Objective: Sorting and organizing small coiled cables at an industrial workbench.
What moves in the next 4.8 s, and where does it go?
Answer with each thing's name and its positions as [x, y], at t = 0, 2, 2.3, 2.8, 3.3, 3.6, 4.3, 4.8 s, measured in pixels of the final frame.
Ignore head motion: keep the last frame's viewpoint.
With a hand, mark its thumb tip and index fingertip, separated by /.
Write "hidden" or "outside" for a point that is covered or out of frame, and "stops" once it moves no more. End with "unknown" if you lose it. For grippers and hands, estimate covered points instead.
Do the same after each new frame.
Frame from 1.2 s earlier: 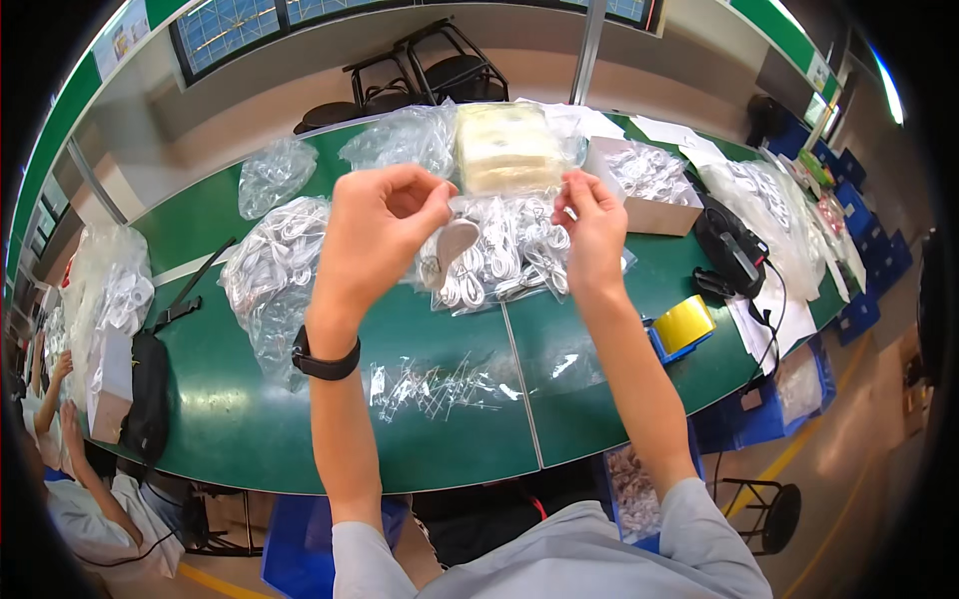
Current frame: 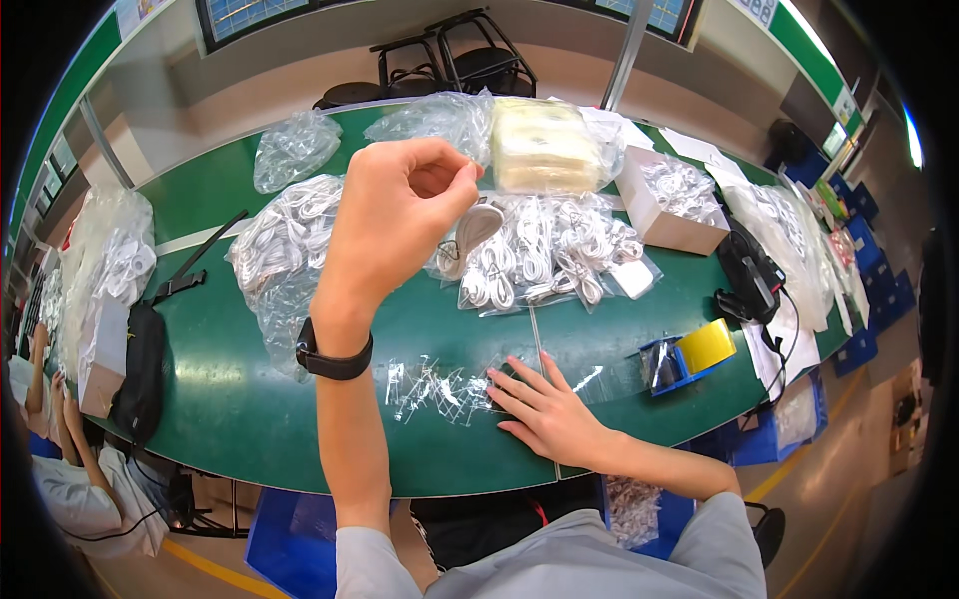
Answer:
white coiled cable in clear bag: [475, 231] [468, 222] [472, 225] [473, 228] [476, 229] [504, 227] [570, 216] [573, 209]
left hand: [474, 174]/[467, 179] [462, 168]/[461, 173] [465, 170]/[464, 174] [469, 173]/[465, 177] [467, 174]/[466, 180] [486, 173]/[492, 178] [538, 180]/[535, 158] [531, 184]/[534, 174]
right hand: [506, 428]/[492, 389] [489, 364]/[489, 333] [497, 351]/[500, 322] [471, 367]/[493, 342] [482, 329]/[500, 324] [529, 223]/[531, 202] [592, 177]/[569, 166] [607, 168]/[573, 162]

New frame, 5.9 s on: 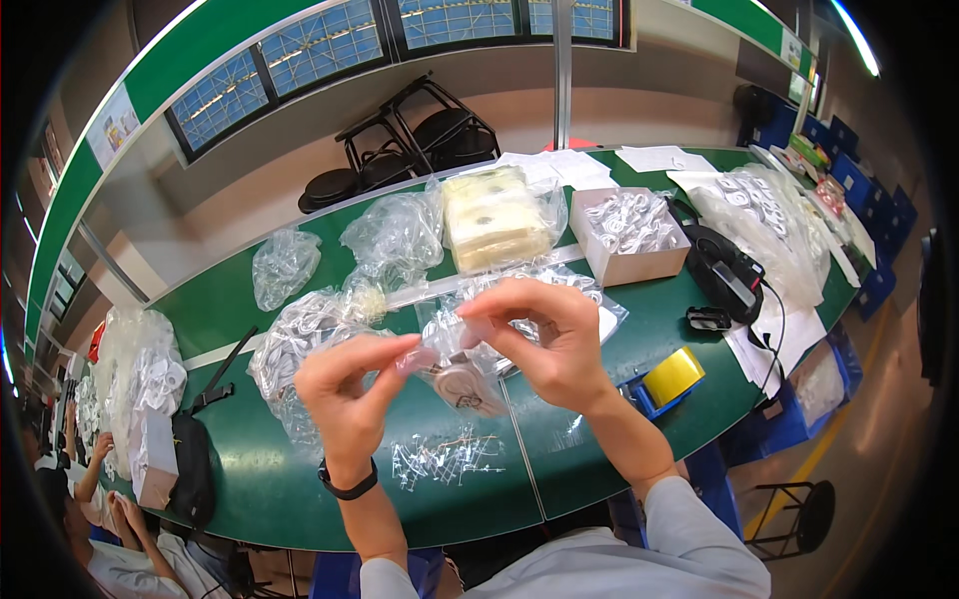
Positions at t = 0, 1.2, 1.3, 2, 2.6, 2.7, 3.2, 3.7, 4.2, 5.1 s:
white coiled cable in clear bag: [462, 377] [466, 380] [462, 382] [618, 219] hidden hidden hidden hidden hidden hidden
white coiled cable in clear bag: hidden hidden hidden hidden hidden [534, 288] [431, 336] [403, 340] [446, 381] [410, 400]
left hand: [401, 357]/[404, 338] [441, 366]/[440, 350] [438, 361]/[436, 345] [329, 295]/[371, 272] [418, 316]/[420, 295] [420, 312]/[422, 292] [390, 297]/[429, 270] [381, 299]/[396, 277] [438, 348]/[449, 336] [400, 344]/[420, 330]
right hand: [481, 327]/[466, 315] [465, 357]/[458, 333] [464, 352]/[464, 335] [624, 176]/[632, 184] [519, 300]/[541, 295] [529, 286]/[548, 285] [445, 346]/[439, 381] [432, 353]/[447, 340] [444, 342]/[437, 319] [481, 313]/[470, 320]

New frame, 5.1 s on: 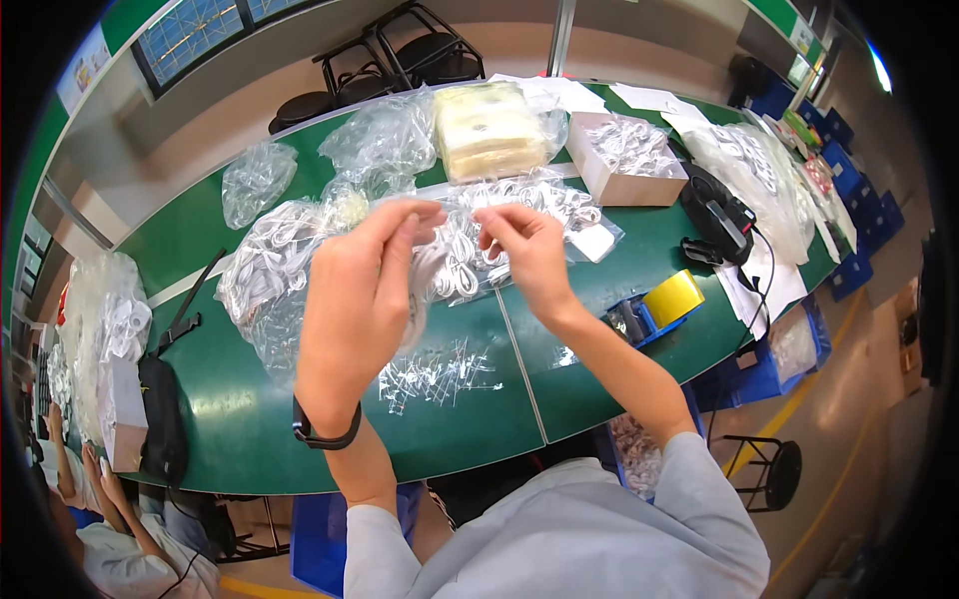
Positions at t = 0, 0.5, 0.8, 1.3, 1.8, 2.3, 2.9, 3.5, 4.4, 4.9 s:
white coiled cable in clear bag: [418, 292] [385, 279] [388, 288] [397, 287] [444, 264] [468, 263] [502, 253] [525, 267] [617, 124] hidden
left hand: [411, 223]/[432, 211] [371, 222]/[393, 209] [374, 225]/[397, 214] [389, 224]/[410, 214] [431, 216]/[449, 202] [423, 205]/[453, 182] [430, 242]/[447, 215] [442, 293]/[476, 264] [387, 190]/[408, 175] [382, 199]/[398, 184]
right hand: [488, 210]/[474, 217] [446, 341]/[451, 340] [451, 349]/[453, 344] [459, 382]/[450, 369] [467, 255]/[468, 204] [475, 218]/[474, 202] [532, 211]/[521, 196] [547, 251]/[539, 225] [622, 104]/[623, 103] [483, 201]/[503, 203]

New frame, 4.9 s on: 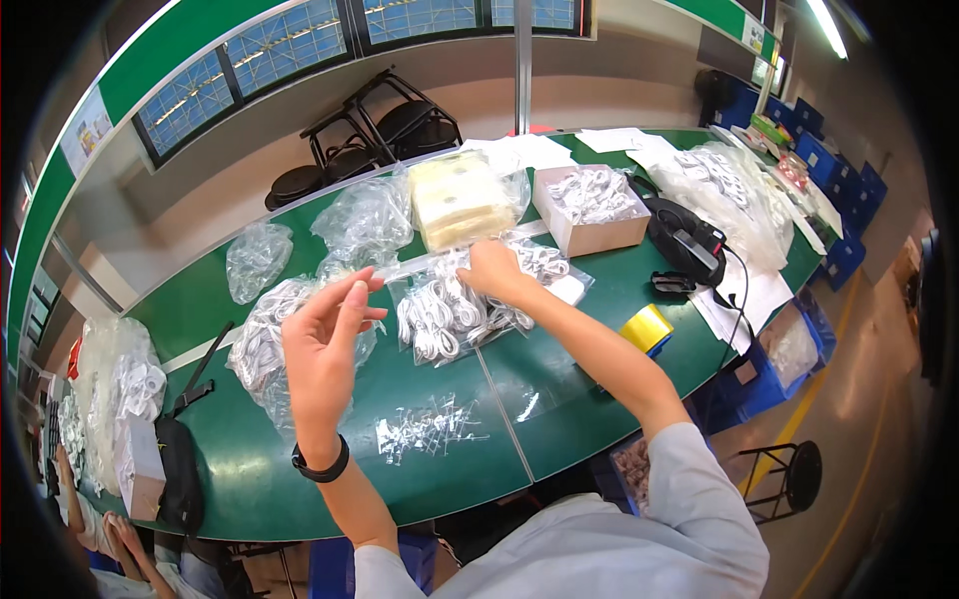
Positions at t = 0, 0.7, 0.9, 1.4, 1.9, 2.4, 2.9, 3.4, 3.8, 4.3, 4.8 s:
white coiled cable in clear bag: hidden [418, 320] [409, 315] [416, 329] [415, 343] [389, 345] [384, 351] [393, 355] stops
left hand: [356, 287]/[370, 271] [401, 276]/[395, 253] [380, 272]/[382, 255] [407, 300]/[408, 281] [434, 313]/[438, 290] [400, 307]/[402, 287] [385, 301]/[389, 282] [392, 303]/[397, 284] unknown
right hand: [459, 269]/[478, 268] [418, 260]/[399, 266] [411, 269]/[393, 272] [412, 286]/[400, 271] [440, 285]/[440, 284] [491, 275]/[482, 276] [466, 415]/[468, 408] [461, 429]/[461, 400] [472, 426]/[480, 409] [478, 409]/[480, 400] [487, 424]/[475, 418]

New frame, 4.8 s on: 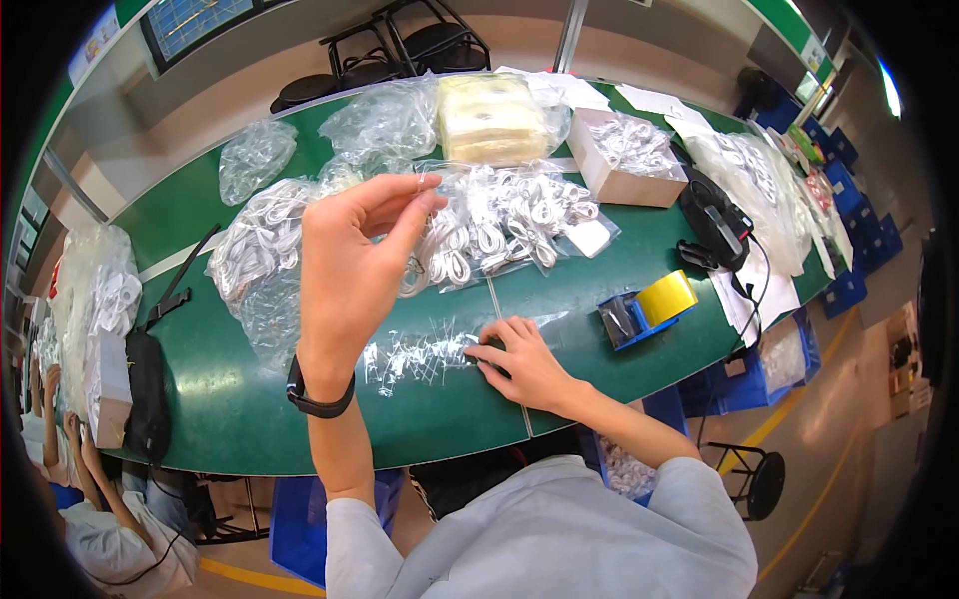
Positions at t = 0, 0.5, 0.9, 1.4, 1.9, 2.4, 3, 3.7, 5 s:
white coiled cable in clear bag: [411, 267] [454, 239] [478, 246] [500, 323] [525, 340] [523, 296] [509, 270] hidden hidden
left hand: [425, 202]/[433, 180] [445, 199]/[449, 182] [457, 210]/[461, 184] [447, 258]/[468, 222] [441, 307]/[470, 295] [454, 288]/[479, 239] [500, 239]/[503, 225] [364, 150]/[401, 155] [467, 198]/[473, 172]
right hand: [487, 365]/[476, 357] [490, 271]/[493, 225] [506, 200]/[504, 191] [552, 239]/[522, 228] [580, 296]/[552, 290] [553, 270]/[548, 248] [537, 243]/[541, 234] [541, 222]/[553, 213] [499, 187]/[486, 155]

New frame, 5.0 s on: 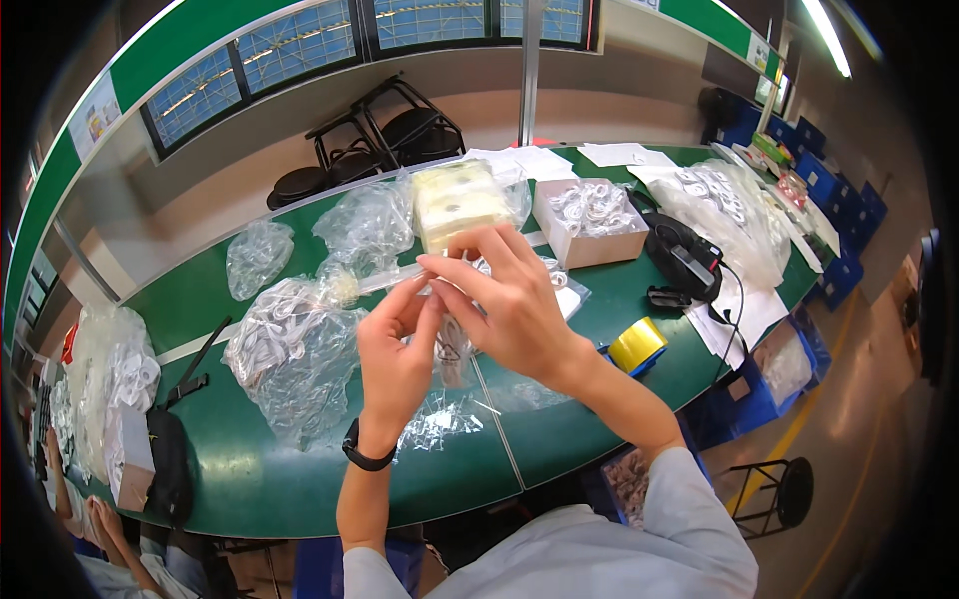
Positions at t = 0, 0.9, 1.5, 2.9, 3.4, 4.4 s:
white coiled cable in clear bag: [450, 341] [443, 365] [407, 358] [414, 356] [418, 355] [490, 399]
left hand: [430, 296]/[434, 273] [440, 327]/[459, 300] [402, 311]/[418, 285] [408, 314]/[423, 286] [413, 317]/[431, 290] [429, 344]/[442, 335]
right hand: [451, 285]/[435, 264] [540, 249]/[525, 258] [464, 406]/[468, 402] [492, 429]/[483, 408] [550, 367]/[532, 352] [519, 335]/[499, 326]

